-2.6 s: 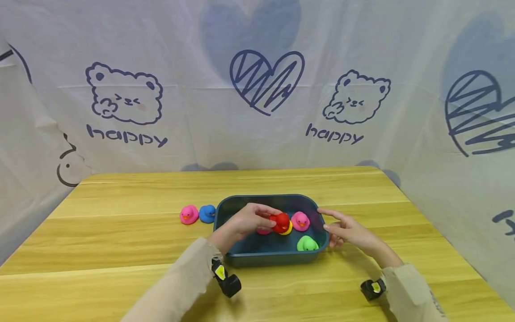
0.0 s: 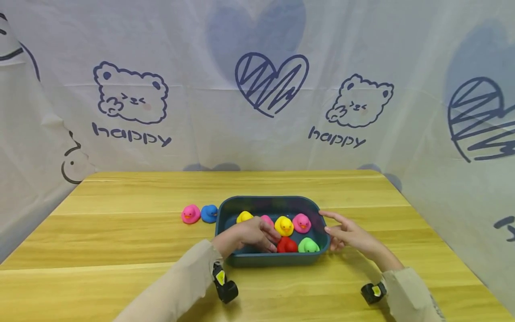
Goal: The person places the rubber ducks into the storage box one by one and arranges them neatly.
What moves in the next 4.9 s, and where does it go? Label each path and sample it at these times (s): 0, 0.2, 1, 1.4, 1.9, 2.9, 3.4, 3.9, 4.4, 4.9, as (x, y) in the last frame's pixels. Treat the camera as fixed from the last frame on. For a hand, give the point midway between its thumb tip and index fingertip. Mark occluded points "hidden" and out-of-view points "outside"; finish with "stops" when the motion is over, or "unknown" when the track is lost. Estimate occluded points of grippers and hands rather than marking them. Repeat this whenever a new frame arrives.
left hand: (276, 240) (274, 238) (269, 226) (261, 219) (246, 205) (204, 192) (193, 198) (192, 203) (193, 207) (192, 208)

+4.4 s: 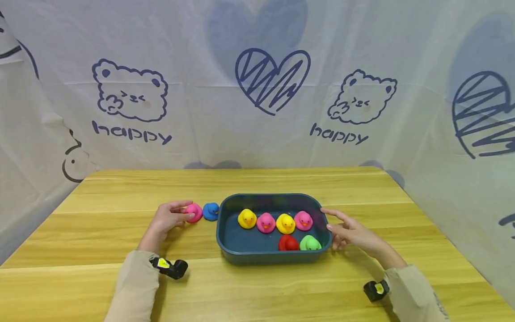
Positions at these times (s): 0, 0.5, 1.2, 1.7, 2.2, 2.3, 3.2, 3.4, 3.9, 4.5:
pink rubber duck: (192, 212) (193, 212) (193, 203) (208, 196) (232, 198) (235, 199) (266, 219) (269, 224) (270, 235) (268, 244)
left hand: (194, 206) (193, 207) (195, 201) (208, 195) (229, 195) (232, 195) (261, 211) (264, 217) (264, 227) (263, 236)

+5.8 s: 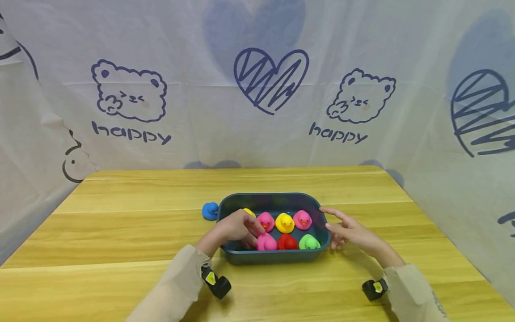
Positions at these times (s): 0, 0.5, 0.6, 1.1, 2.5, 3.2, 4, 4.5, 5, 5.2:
blue rubber duck: (210, 211) (210, 211) (210, 211) (210, 211) (210, 211) (210, 211) (210, 211) (212, 210) (208, 206) (204, 202)
left hand: (259, 235) (257, 230) (257, 228) (253, 216) (218, 193) (211, 198) (215, 204) (216, 206) (210, 201) (208, 199)

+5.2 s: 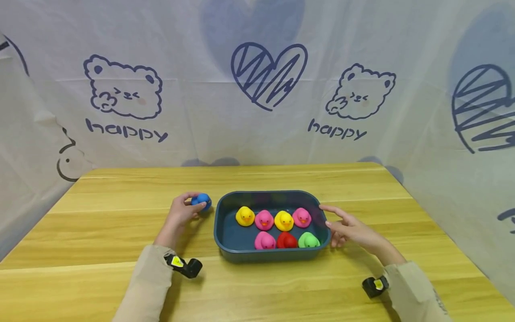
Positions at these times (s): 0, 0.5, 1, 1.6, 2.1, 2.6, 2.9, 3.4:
blue rubber duck: (201, 202) (203, 197) (212, 193) (229, 198) (245, 212) (247, 229) (246, 237) hidden
left hand: (206, 197) (207, 192) (212, 188) (227, 193) (242, 206) (245, 220) (245, 228) unknown

